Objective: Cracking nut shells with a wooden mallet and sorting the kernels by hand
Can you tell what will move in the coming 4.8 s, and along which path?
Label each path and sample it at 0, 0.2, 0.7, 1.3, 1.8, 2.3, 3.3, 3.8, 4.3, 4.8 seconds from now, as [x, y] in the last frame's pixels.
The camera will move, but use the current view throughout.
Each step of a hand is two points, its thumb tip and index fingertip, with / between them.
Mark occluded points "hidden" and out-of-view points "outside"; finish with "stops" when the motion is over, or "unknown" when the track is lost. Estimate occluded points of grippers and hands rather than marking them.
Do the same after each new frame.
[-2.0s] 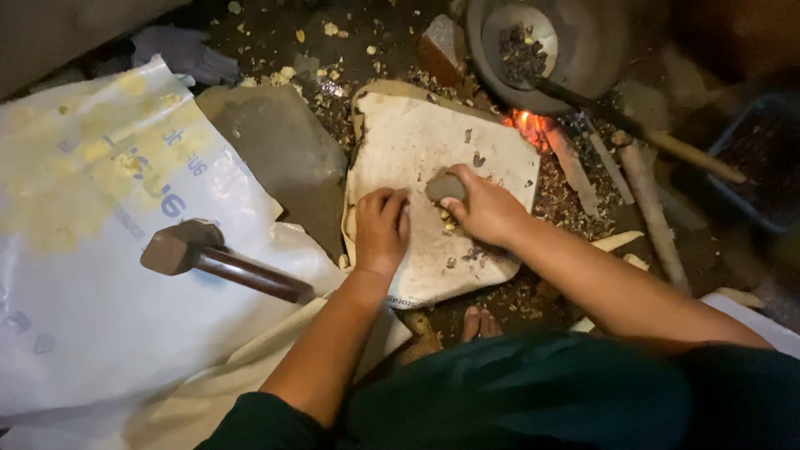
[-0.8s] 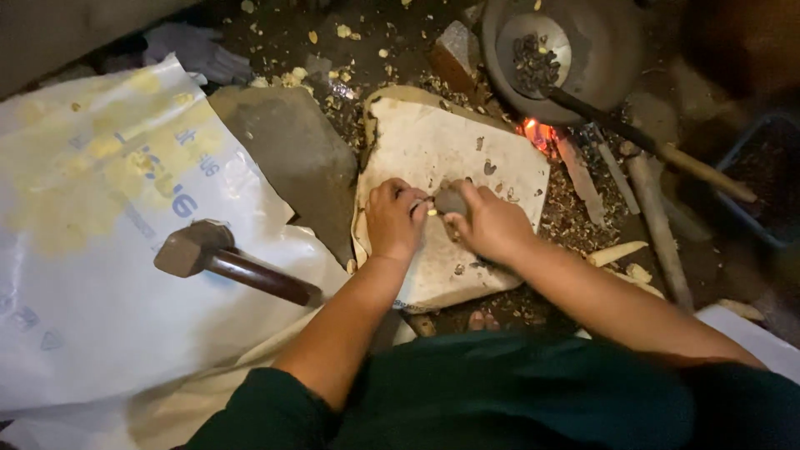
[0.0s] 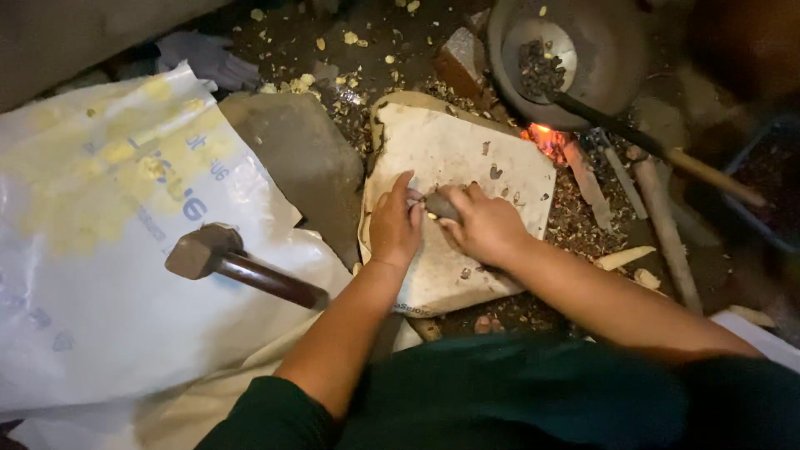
round grey stone: [441, 205] [427, 189] [435, 190] [450, 166] [466, 157] stops
flat split firewood stick: [588, 184] [588, 184] [588, 184] [588, 184] [588, 184] [588, 184] [584, 152] [608, 144] [608, 151] [601, 171]
left hand: [417, 209]/[411, 173] [408, 209]/[404, 175] [420, 209]/[416, 199] [326, 294]/[329, 276] unknown
right hand: [447, 223]/[442, 191] [438, 210]/[433, 175] [439, 206]/[438, 177] [474, 192]/[444, 161] [519, 228]/[510, 211] [578, 215]/[582, 205] [586, 172]/[597, 158] [586, 174]/[581, 175] [578, 197]/[580, 195] [479, 224]/[472, 208]

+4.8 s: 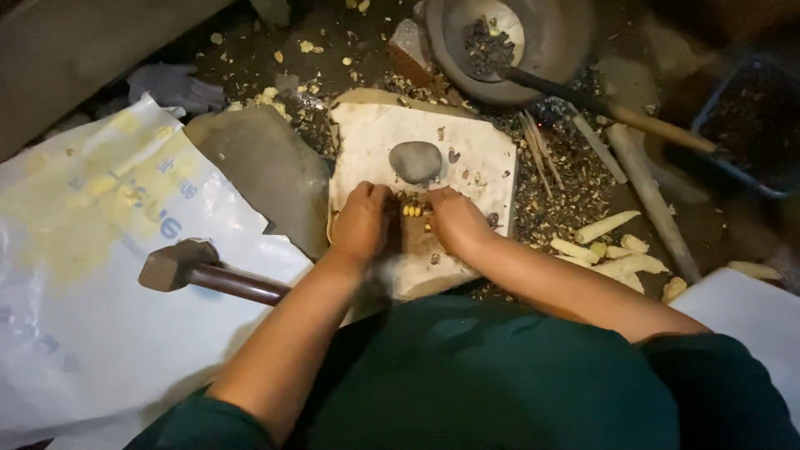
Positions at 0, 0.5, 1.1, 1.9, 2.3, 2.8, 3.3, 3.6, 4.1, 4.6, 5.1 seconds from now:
brown square-headed mallet: [204, 274] [204, 274] [204, 274] [204, 274] [204, 274] [204, 274] [200, 239] [139, 214] [155, 229] [130, 233] [125, 241]
handful of yellow kernels: [412, 210] [412, 210] [417, 208] [397, 203] [407, 217] [69, 253] hidden hidden hidden [127, 266] hidden
left hand: [381, 210]/[387, 202] [398, 202]/[403, 201] [406, 213]/[414, 200] [386, 182]/[402, 182] [398, 193]/[407, 200] [39, 238]/[50, 232] [119, 258]/[111, 249] [130, 252]/[119, 250] [113, 267]/[102, 260] [103, 275]/[91, 275] [99, 279]/[92, 275]
right hand: [434, 218]/[427, 203] [448, 208]/[449, 198] [455, 200]/[451, 195] [430, 226]/[425, 211] [415, 200]/[413, 187] [257, 273]/[262, 251] [205, 260]/[227, 236] [148, 238]/[176, 213] [165, 241]/[179, 214] [143, 248]/[161, 223] [152, 258]/[165, 233]

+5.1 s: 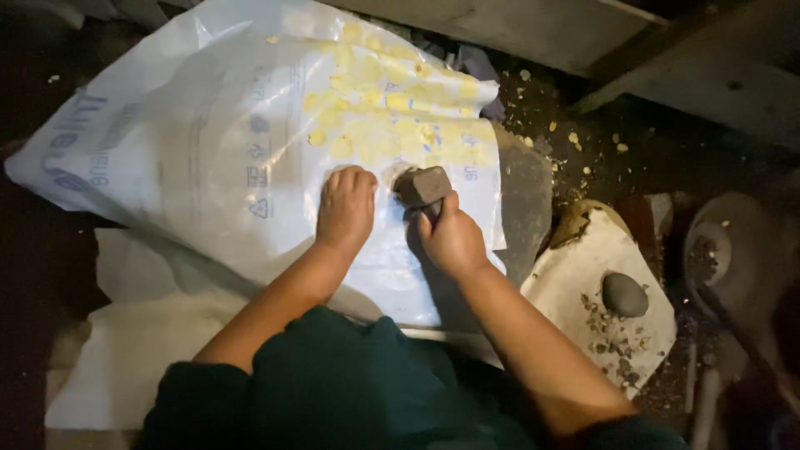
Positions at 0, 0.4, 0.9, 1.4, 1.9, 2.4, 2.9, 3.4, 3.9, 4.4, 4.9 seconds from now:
brown square-headed mallet: [428, 196] [448, 168] [427, 196] [456, 144] [415, 154] [437, 153] [404, 197] [403, 193] [430, 115] [386, 167] [388, 169]
left hand: [375, 195]/[376, 188] [370, 201]/[365, 186] [363, 204]/[364, 197] [384, 192]/[378, 185] [355, 202]/[350, 187] [384, 210]/[377, 200] [350, 194]/[350, 187] [343, 196]/[350, 187] [373, 184]/[368, 153] [341, 212]/[336, 198] [341, 185]/[339, 179]
right hand: [426, 224]/[449, 216] [428, 198]/[455, 191] [418, 225]/[443, 214] [433, 182]/[448, 176] [406, 179]/[433, 175] [423, 191]/[450, 186] [403, 223]/[427, 214] [403, 220]/[424, 210] [412, 162]/[435, 144] [387, 193]/[407, 182] [387, 193]/[410, 183]

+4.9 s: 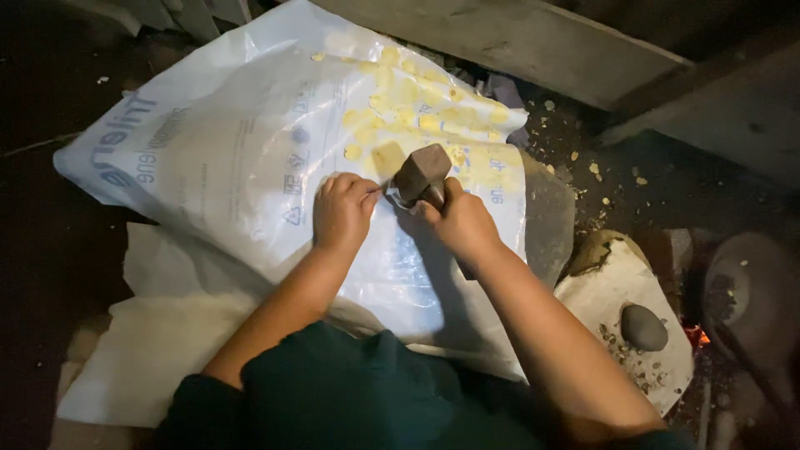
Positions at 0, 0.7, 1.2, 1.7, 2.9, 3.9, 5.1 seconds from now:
brown square-headed mallet: [425, 183] [402, 183] [397, 188] [399, 182] [448, 250] stops
long-handled perforated ladle: [754, 369] [754, 369] [754, 369] [754, 369] outside outside outside
left hand: [376, 196]/[374, 189] [352, 198]/[354, 184] [352, 198]/[353, 185] [350, 197]/[352, 183] [642, 416]/[637, 408] outside/[628, 440] outside/[626, 437]
right hand: [421, 205]/[443, 197] [407, 205]/[426, 195] [400, 213]/[420, 203] [401, 214]/[420, 206] outside outside outside

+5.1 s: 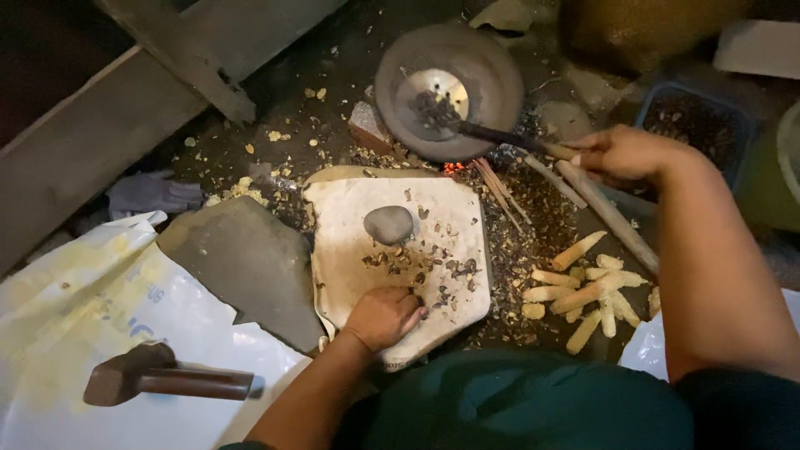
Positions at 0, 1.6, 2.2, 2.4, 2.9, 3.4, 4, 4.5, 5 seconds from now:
round grey stone: [389, 224] [389, 224] [379, 248] [413, 246] [409, 264] [421, 269] [404, 279] [409, 281] [392, 283]
long-handled perforated ladle: [502, 138] [501, 155] stops
handful of dark roasted nuts: hidden [350, 295] [377, 303] [381, 296] [376, 294] [375, 294] [358, 299] [375, 291] [355, 295]
left hand: [423, 309]/[412, 307] [337, 268]/[350, 275] [384, 302]/[384, 289] [389, 299]/[384, 293] [373, 300]/[370, 288] [382, 302]/[380, 297] [363, 306]/[359, 297] [383, 294]/[380, 288] [357, 302]/[355, 288]
right hand: [579, 163]/[567, 151] [393, 265]/[402, 270] [382, 272]/[357, 247] [390, 254]/[394, 233] [400, 283]/[398, 250] [405, 291]/[412, 267] [393, 306]/[389, 275] [400, 304]/[393, 274] [388, 306]/[376, 279]

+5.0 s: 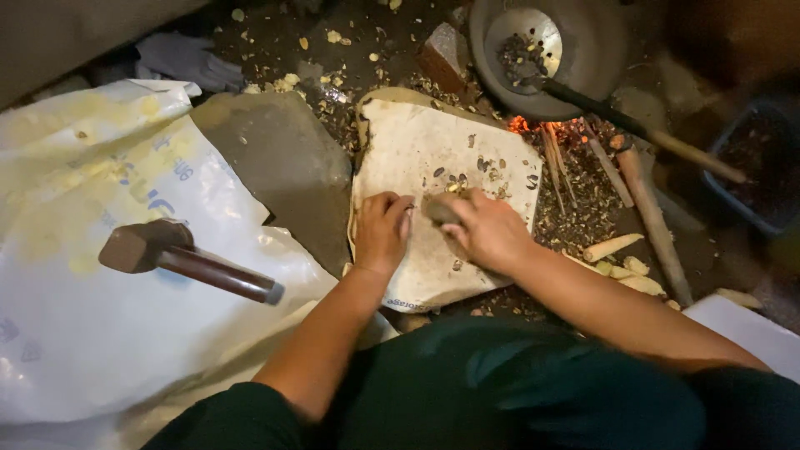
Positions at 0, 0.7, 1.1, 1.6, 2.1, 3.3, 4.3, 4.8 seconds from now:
round grey stone: [441, 210] [448, 200] [445, 196] [433, 186] [428, 195] [421, 183] [422, 150] [422, 150]
left hand: [410, 215]/[413, 200] [416, 215]/[411, 197] [400, 216]/[407, 203] [404, 210]/[406, 204] [422, 224]/[385, 187] [429, 232]/[389, 186] [429, 231]/[392, 185] [423, 221]/[420, 209]
right hand: [448, 225]/[442, 195] [453, 212]/[448, 183] [449, 216]/[439, 187] [434, 203]/[432, 173] [430, 210]/[427, 181] [425, 197]/[416, 171] [473, 195]/[471, 189] [475, 191]/[477, 186]

